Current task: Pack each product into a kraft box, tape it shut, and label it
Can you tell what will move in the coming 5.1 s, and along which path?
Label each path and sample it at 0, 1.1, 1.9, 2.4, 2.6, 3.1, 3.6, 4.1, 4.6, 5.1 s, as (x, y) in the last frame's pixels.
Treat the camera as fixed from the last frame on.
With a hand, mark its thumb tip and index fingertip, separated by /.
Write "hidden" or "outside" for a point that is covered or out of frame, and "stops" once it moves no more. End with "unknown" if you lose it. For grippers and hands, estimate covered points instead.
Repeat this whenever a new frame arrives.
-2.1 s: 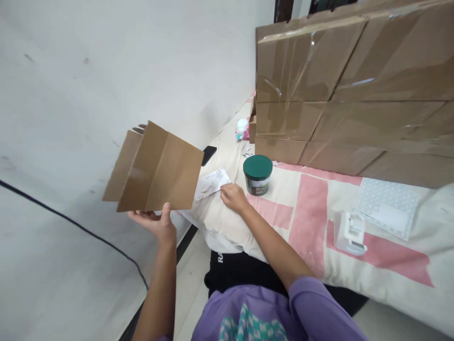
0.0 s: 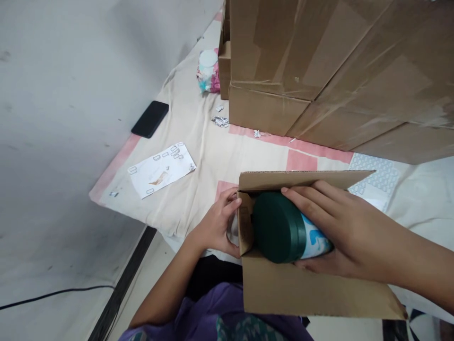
kraft cardboard box: (298, 248) (312, 230) (292, 226) (290, 242) (285, 244) (271, 245) (295, 260) (283, 255) (288, 245) (288, 244)
green canister: (294, 227) (297, 236) (333, 250) (333, 250) (333, 250) (276, 248) (293, 271) (288, 258) (311, 280) (296, 253)
left hand: (247, 255)/(241, 199) (262, 274)/(252, 220) (221, 222)/(240, 214) (219, 254)/(236, 233) (215, 249)/(232, 227) (226, 262)/(235, 231) (216, 267)/(231, 258) (212, 290)/(208, 262) (291, 261)/(329, 254) (312, 254)/(308, 237)
right hand: (313, 233)/(295, 185) (309, 228)/(289, 217) (343, 226)/(330, 210) (341, 235)/(324, 223) (333, 238)/(319, 235) (266, 249)/(245, 221) (287, 249)/(275, 229) (328, 245)/(313, 234) (358, 253)/(339, 236) (358, 253)/(345, 238)

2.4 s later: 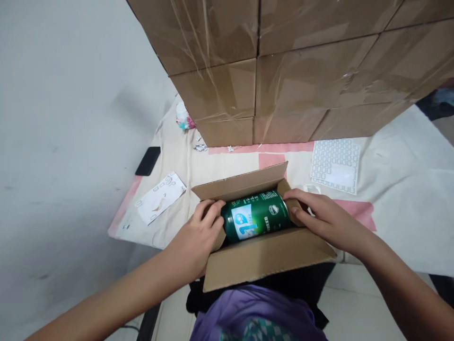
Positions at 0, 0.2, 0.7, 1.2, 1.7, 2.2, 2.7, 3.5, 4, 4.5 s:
kraft cardboard box: (259, 225) (253, 228) (249, 234) (257, 236) (248, 235) (255, 228) (254, 227) (249, 213) (244, 217) (242, 215)
green canister: (255, 216) (255, 216) (244, 231) (252, 243) (254, 237) (267, 248) (260, 232) (257, 235) (245, 238) (243, 225)
left hand: (205, 250)/(218, 230) (203, 247)/(216, 227) (214, 257)/(218, 229) (201, 259)/(208, 246) (188, 266)/(191, 253) (259, 241)/(292, 228) (279, 232)/(279, 220) (245, 235)/(278, 223) (210, 232)/(258, 238) (209, 222)/(251, 220)
right hand: (294, 209)/(283, 203) (279, 210)/(275, 213) (248, 240)/(226, 220) (257, 232)/(247, 219) (290, 221)/(278, 215) (302, 218)/(284, 208) (303, 218)/(289, 208) (295, 211)/(289, 192) (293, 216)/(283, 198) (290, 212)/(280, 198)

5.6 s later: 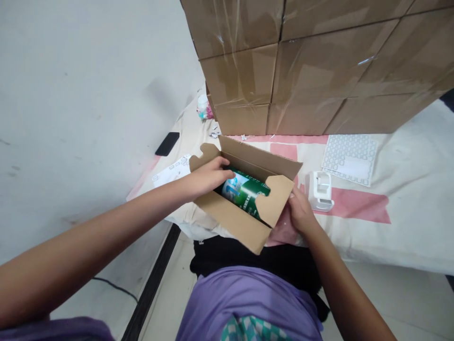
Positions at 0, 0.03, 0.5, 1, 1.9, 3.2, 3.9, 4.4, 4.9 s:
kraft cardboard box: (243, 195) (243, 197) (242, 192) (248, 192) hidden (236, 189) (234, 190) (239, 189) (245, 187)
green canister: (245, 192) (245, 193) (244, 193) (246, 193) (240, 188) (238, 188) (237, 187) (237, 182) (237, 182)
left hand: (233, 172)/(227, 165) (234, 173)/(228, 167) (214, 170)/(215, 164) (235, 180)/(235, 166) (225, 175)/(232, 171) (232, 171)/(222, 179) (225, 168)/(218, 175) (175, 171)/(182, 167) (209, 178)/(197, 157)

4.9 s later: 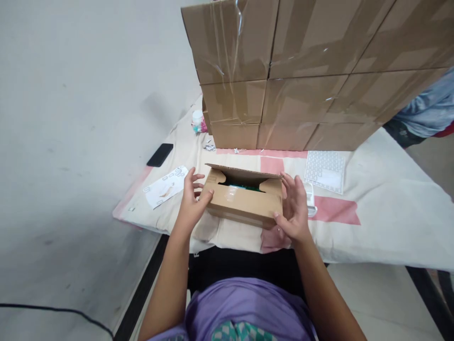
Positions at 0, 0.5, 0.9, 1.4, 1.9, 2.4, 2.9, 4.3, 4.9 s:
kraft cardboard box: (243, 196) (245, 195) (247, 196) (244, 182) (233, 175) stops
left hand: (210, 188)/(198, 169) (232, 195)/(228, 189) (253, 209)/(237, 190) (252, 190)/(239, 178) (306, 231)/(313, 217) (309, 215)/(312, 187) (313, 214)/(305, 181) (321, 211)/(313, 182) (318, 209)/(314, 182)
right hand: (274, 209)/(285, 183) (277, 207)/(269, 193) (282, 206)/(276, 188) (321, 201)/(311, 202) (325, 200)/(313, 205) (329, 203)/(312, 209) (330, 188)/(312, 201) (321, 197)/(310, 202) (320, 199)/(312, 201)

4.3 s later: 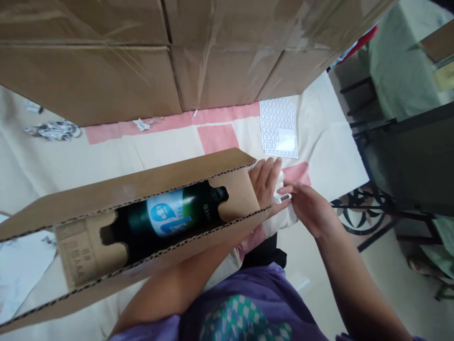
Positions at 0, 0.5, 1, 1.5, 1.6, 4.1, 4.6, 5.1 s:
right hand: (292, 182)/(282, 192) (295, 190)/(285, 193) (288, 194)/(285, 199) (288, 202)/(294, 220) (291, 204)/(302, 225) (287, 207)/(289, 219) (284, 202)/(289, 221) (284, 201)/(290, 221)

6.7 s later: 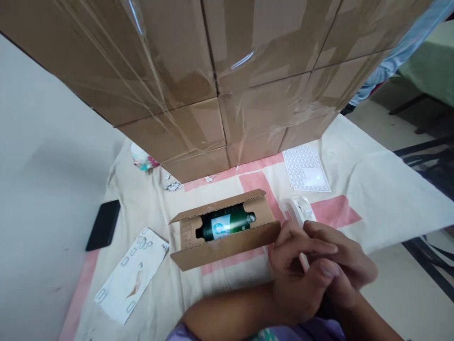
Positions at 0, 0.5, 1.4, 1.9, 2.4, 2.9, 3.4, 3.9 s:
kraft cardboard box: (223, 228) (223, 228) (216, 213) (206, 204) (209, 203) stops
piece of clear tape: hidden hidden (192, 181) (180, 189) (189, 194) (192, 198) (195, 202) (193, 204)
left hand: (339, 273)/(341, 258) (340, 288)/(338, 257) (191, 180)/(201, 173) (176, 190)/(185, 178) (183, 185)/(166, 166) (185, 194)/(189, 193) (192, 202)/(194, 209) (187, 204)/(190, 210)

